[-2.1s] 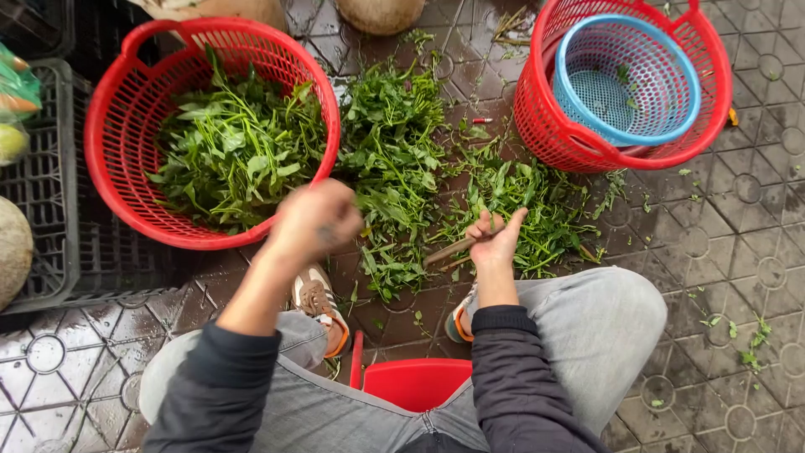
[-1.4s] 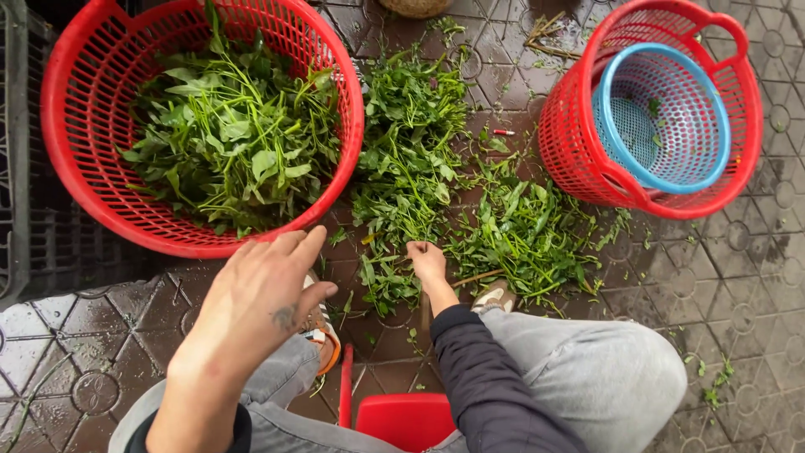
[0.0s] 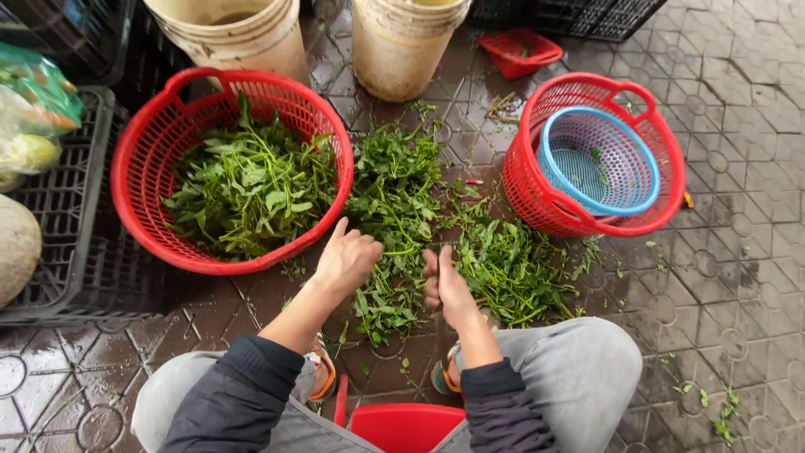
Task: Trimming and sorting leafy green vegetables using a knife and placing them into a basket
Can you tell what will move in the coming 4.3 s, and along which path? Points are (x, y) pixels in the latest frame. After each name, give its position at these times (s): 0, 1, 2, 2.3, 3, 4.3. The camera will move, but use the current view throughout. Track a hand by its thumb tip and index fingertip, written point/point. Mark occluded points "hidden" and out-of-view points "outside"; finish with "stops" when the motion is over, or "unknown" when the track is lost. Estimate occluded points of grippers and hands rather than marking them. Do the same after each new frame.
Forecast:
knife with wooden handle: (439, 302) hidden (448, 295) (414, 300) (437, 301) (382, 297)
leafy green stems: hidden (390, 276) (398, 257) (389, 249) (424, 251) hidden
left hand: (378, 260)/(370, 256) (332, 251)/(322, 218) (373, 263)/(370, 261) (369, 256)/(368, 255) (408, 266)/(404, 276) (327, 281)/(323, 234)
right hand: (448, 247)/(425, 255) (382, 295)/(391, 289) (431, 254)/(424, 253) (420, 256)/(405, 243) (415, 257)/(440, 224) (401, 259)/(396, 264)

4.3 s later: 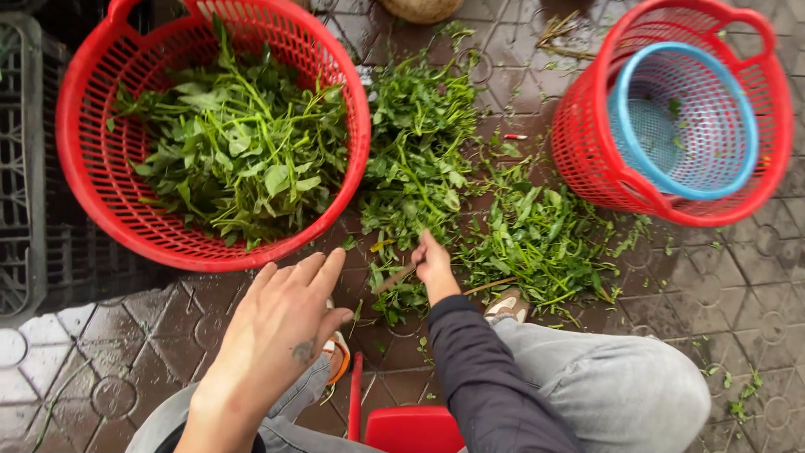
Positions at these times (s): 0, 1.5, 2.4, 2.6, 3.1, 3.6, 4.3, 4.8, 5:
knife with wooden handle: (402, 273) (417, 274) (484, 315) (478, 330) (480, 308) (451, 322) (431, 326) (490, 280) (460, 278)
leafy green sprig: hidden (401, 257) (440, 252) (427, 240) (424, 253) (416, 254) (403, 240) (432, 239) (426, 252)
left hand: (346, 314)/(340, 251) (362, 307)/(352, 245) (413, 274)/(410, 267) (395, 256)/(387, 256) (401, 268)/(394, 272) (410, 277)/(405, 286) (391, 240)/(394, 246) (417, 249)/(414, 257) (420, 270)/(413, 279)
right hand: (426, 230)/(420, 236) (401, 279)/(403, 274) (498, 252)/(485, 253) (497, 259)/(461, 250) (515, 256)/(493, 259) (486, 255)/(476, 260) (441, 259)/(440, 268) (471, 271)/(464, 252) (437, 271)/(440, 263)

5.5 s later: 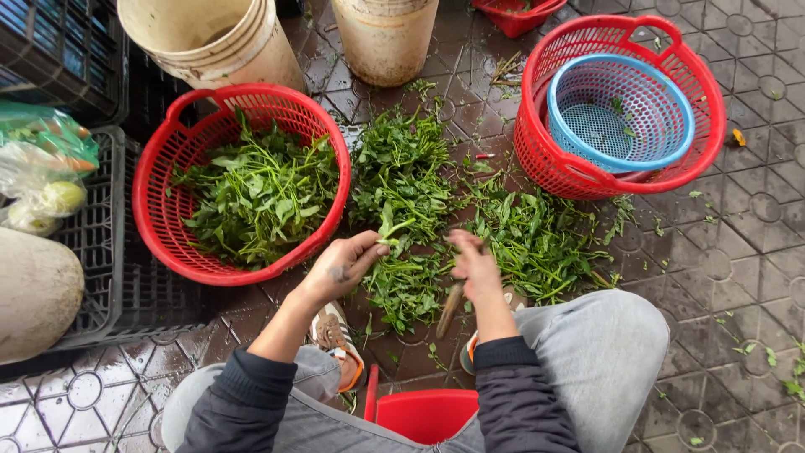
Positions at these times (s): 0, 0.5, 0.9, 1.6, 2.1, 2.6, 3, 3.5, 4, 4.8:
knife with wooden handle: (457, 292) (444, 282) (445, 315) (402, 284) (445, 256) (420, 302) (437, 318) (404, 277) (427, 258) (416, 304)
leafy green sprig: hidden hidden hidden hidden (404, 260) (398, 253) (277, 181) hidden hidden hidden
left hand: (383, 248)/(386, 251) (393, 244)/(396, 246) (220, 202)/(196, 193) (332, 266)/(324, 233) (385, 264)/(380, 258) (382, 268)/(376, 263) (279, 207)/(241, 179) (335, 255)/(323, 221) (368, 262)/(365, 253) (384, 264)/(380, 266)
right hand: (457, 234)/(453, 232) (448, 234)/(443, 249) (447, 265)/(454, 259) (397, 286)/(400, 280) (419, 254)/(424, 246) (412, 237)/(412, 248) (426, 272)/(431, 281) (407, 281)/(409, 274) (405, 267)/(403, 265) (414, 238)/(409, 240)

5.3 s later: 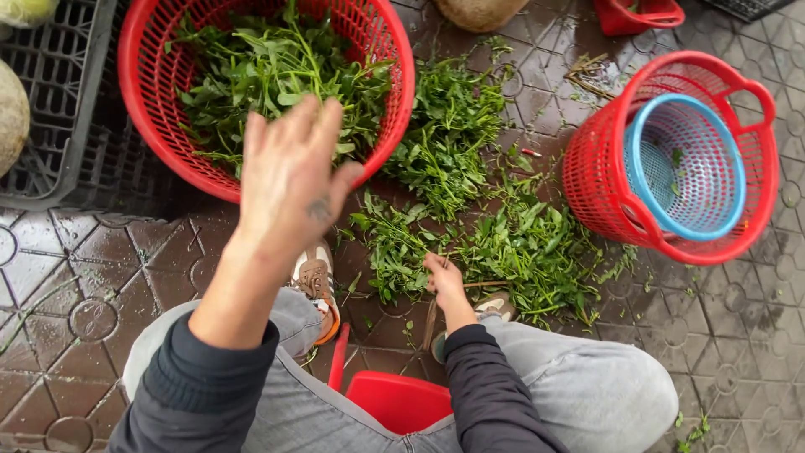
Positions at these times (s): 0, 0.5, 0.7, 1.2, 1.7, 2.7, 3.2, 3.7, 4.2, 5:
knife with wooden handle: (434, 308) (418, 250) (444, 254) (475, 302) (449, 281) (421, 297) (486, 293) (453, 303) (445, 303) (414, 261)
leafy green sprig: hidden hidden (413, 241) (442, 233) (438, 237) hidden hidden hidden hidden hidden
leafy green sprig: hidden hidden hidden hidden hidden (387, 230) (439, 234) (439, 244) (436, 255) hidden
left hand: (359, 161)/(335, 99) (386, 236)/(385, 186) (393, 231)/(398, 200) (414, 231)/(410, 225) (423, 247)/(419, 247) (348, 189)/(317, 128) (398, 244)/(395, 216) (408, 252)/(402, 247) (410, 270)/(407, 271) (381, 240)/(392, 197)
right hand: (427, 257)/(425, 256) (413, 253)/(418, 247) (426, 251)/(427, 246) (516, 245)/(469, 237) (517, 237)/(498, 235) (419, 247)/(422, 250) (477, 249)/(474, 245) (464, 254)/(457, 234) (498, 260)/(479, 268) (409, 259)/(411, 257)

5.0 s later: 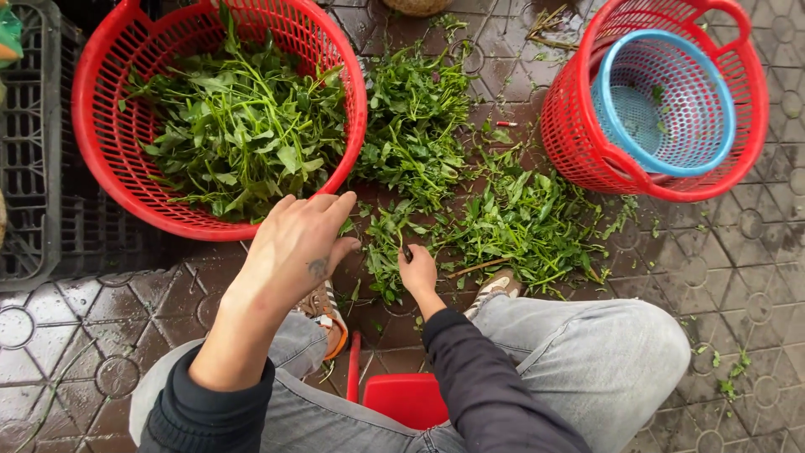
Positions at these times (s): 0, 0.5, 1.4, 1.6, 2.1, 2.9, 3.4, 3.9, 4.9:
knife with wooden handle: (407, 254) (460, 292) (438, 295) (422, 254) (450, 242) (432, 298) (441, 294) (361, 302) (487, 280)
small heap of green leaves: (390, 249) (390, 249) (390, 249) (390, 249) (390, 249) (390, 249) (390, 249) (390, 249) (522, 221)
leafy green sprig: (392, 234) (425, 242) hidden hidden hidden hidden hidden hidden hidden
leafy green sprig: hidden hidden hidden (390, 240) (406, 222) (421, 228) hidden hidden hidden
left hand: (350, 244)/(352, 199) (411, 248)/(413, 226) (305, 170)/(222, 99) (287, 177)/(228, 120) (366, 210)/(365, 178) (412, 240)/(402, 235) (285, 153)/(233, 102) (313, 217)/(301, 175) (363, 225)/(354, 184)
right hand: (402, 254)/(404, 251) (444, 245)/(441, 240) (446, 244)/(448, 241) (411, 251)/(416, 251) (432, 237)/(432, 232) (431, 232)/(431, 234) (458, 250)/(444, 264) (356, 302)/(363, 302) (485, 284)/(494, 269)

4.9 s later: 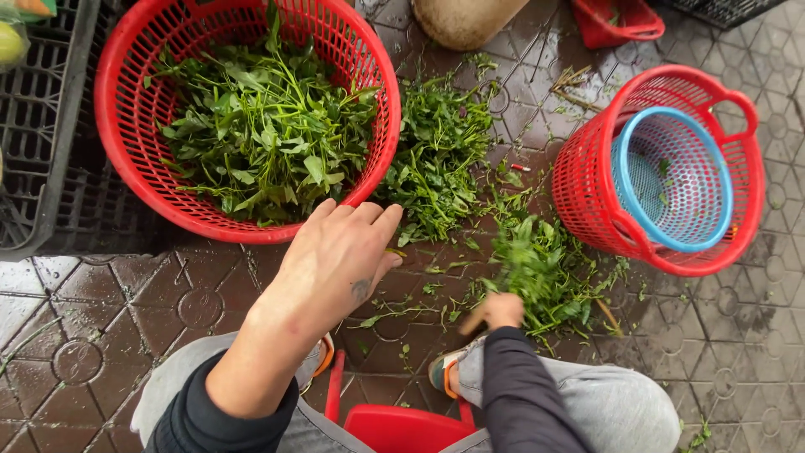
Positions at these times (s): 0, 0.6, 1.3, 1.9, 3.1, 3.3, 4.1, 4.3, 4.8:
knife with wooden handle: (479, 315) (487, 215) (456, 203) (474, 271) (493, 282) (510, 293) (469, 275) (461, 264) (444, 229)
leafy green stems: hidden hidden (437, 200) (439, 212) (478, 266) (479, 263) hidden hidden hidden
left hand: (398, 258)/(395, 214) (452, 365)/(449, 346) (448, 344)/(445, 325) (415, 211)/(417, 209) (460, 274)/(450, 280) (478, 275)/(466, 286) (382, 263)/(379, 208) (394, 287)/(408, 234) (385, 277)/(389, 221)
right hand: (477, 318)/(487, 304) (477, 217)/(487, 220) (452, 211)/(450, 214) (463, 231)/(465, 225) (554, 250)/(512, 249) (512, 258)/(500, 246) (476, 245)/(479, 242) (454, 241)/(455, 242) (451, 199)/(451, 204)

